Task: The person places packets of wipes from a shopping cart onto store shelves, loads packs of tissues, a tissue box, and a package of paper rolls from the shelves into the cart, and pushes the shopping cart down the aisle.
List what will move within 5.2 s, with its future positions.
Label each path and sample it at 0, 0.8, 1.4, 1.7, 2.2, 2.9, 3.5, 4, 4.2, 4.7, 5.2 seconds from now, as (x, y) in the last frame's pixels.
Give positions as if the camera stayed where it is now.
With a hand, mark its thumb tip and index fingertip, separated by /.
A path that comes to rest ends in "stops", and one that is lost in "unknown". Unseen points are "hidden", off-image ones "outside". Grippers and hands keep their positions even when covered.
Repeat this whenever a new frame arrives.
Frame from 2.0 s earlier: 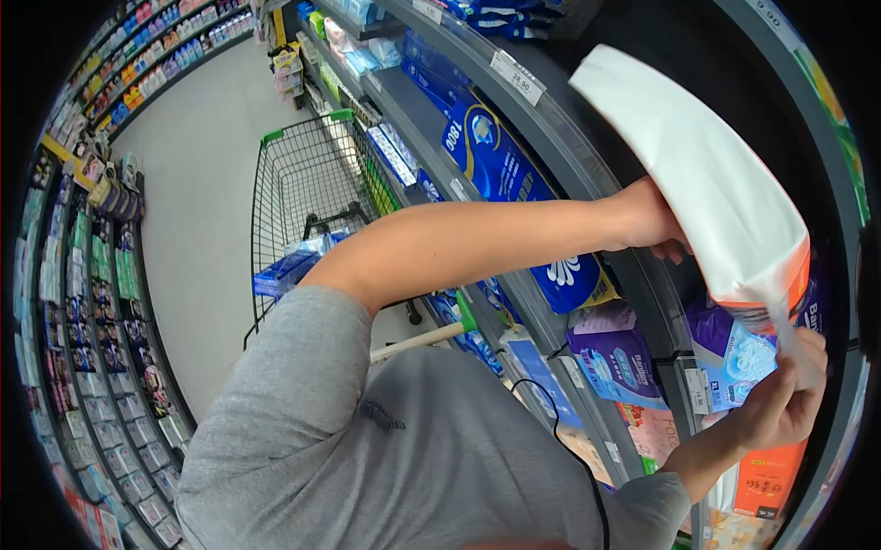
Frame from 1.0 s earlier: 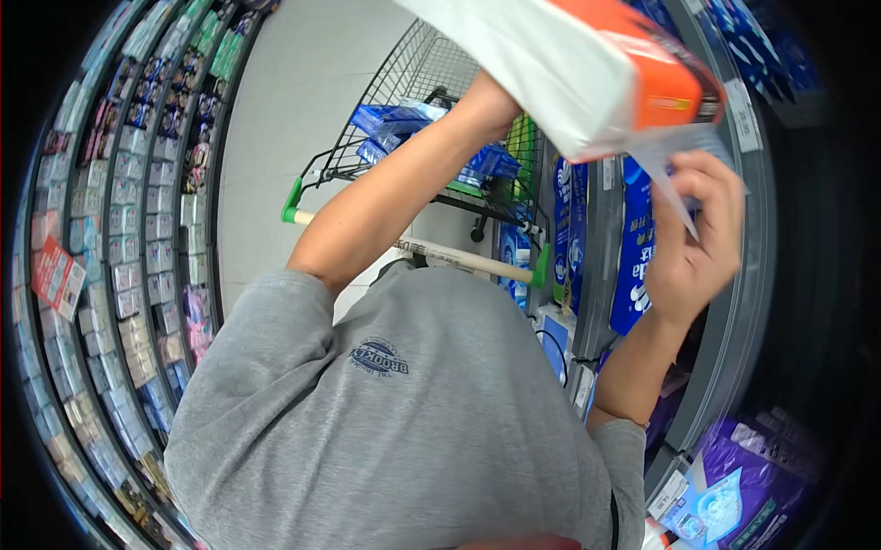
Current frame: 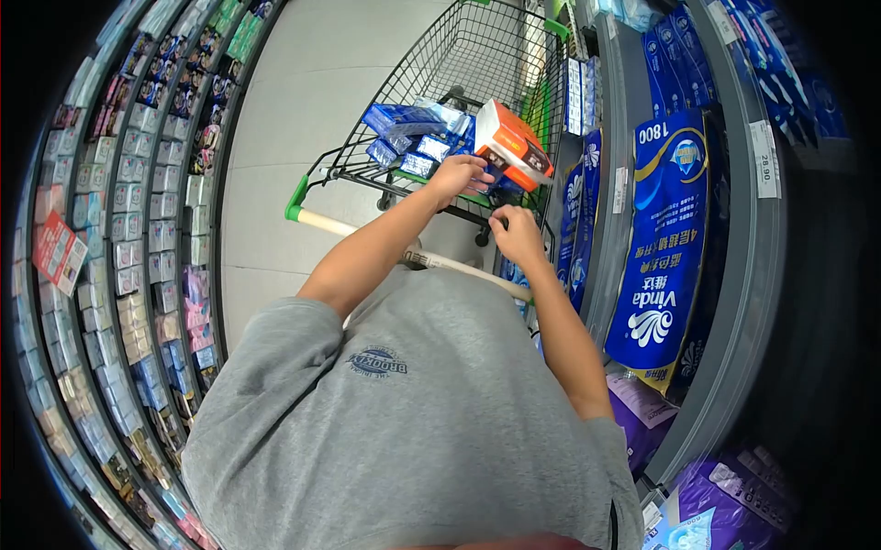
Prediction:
blue Vinda paper roll package: (663, 245) (663, 245) (659, 239) (661, 239) (658, 240) (656, 241) (662, 239) (647, 233) (631, 232) (622, 233) (638, 235)
wire shopping cart with green trim: (454, 124) (484, 124) (480, 121) (476, 124) (478, 127) (476, 133) (471, 122) stops
left hand: (479, 172)/(485, 165) (406, 178)/(402, 175) (374, 166)/(377, 164) (374, 171)/(377, 169) (376, 186)/(380, 184) (382, 191)/(385, 189) (428, 158)/(431, 153) (644, 269)/(631, 248) (644, 267)/(637, 262) (645, 266)/(637, 263) (653, 270)/(640, 261)
right hand: (493, 221)/(496, 218) (611, 258)/(614, 251) (689, 283)/(702, 287) (680, 270)/(710, 277) (671, 277)/(699, 273) (671, 289)/(685, 270) (638, 282)/(698, 276) (641, 299)/(691, 293) (652, 353)/(653, 359) (651, 391)/(636, 368) (655, 385)/(640, 365)

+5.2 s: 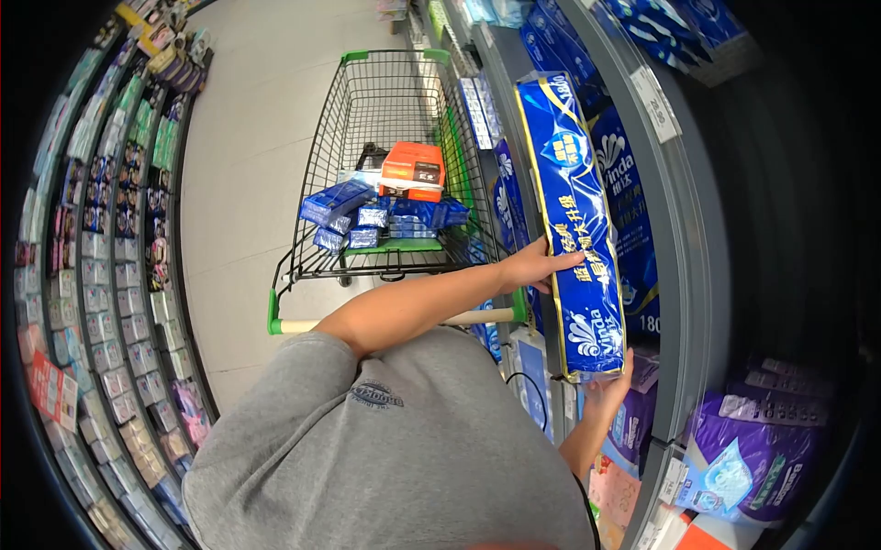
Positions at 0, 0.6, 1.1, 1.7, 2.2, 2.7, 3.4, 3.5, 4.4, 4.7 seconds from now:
blue Vinda paper roll package: (573, 223) (568, 202) (535, 181) (456, 180) (437, 166) (377, 165) stops
wire shopping cart with green trim: (394, 173) (394, 173) (394, 173) (394, 173) (394, 173) (394, 173) (394, 174) (396, 175) (395, 194) (393, 206)
left hand: (584, 255)/(575, 250) (546, 195)/(567, 202) (457, 181)/(488, 182) (355, 184)/(400, 174) (340, 185)/(390, 162) (293, 207)/(344, 182) (363, 259)/(349, 266) (363, 259)/(349, 265) (362, 283)/(353, 287) (359, 296)/(352, 298)
right hand: (633, 352)/(612, 341) (603, 350)/(612, 340) (536, 355)/(565, 331) (437, 289)/(470, 245) (380, 249)/(384, 213) (353, 286)/(349, 252) (436, 296)/(445, 295) (441, 296)/(448, 297) (439, 329)/(446, 331) (438, 345)/(446, 348)

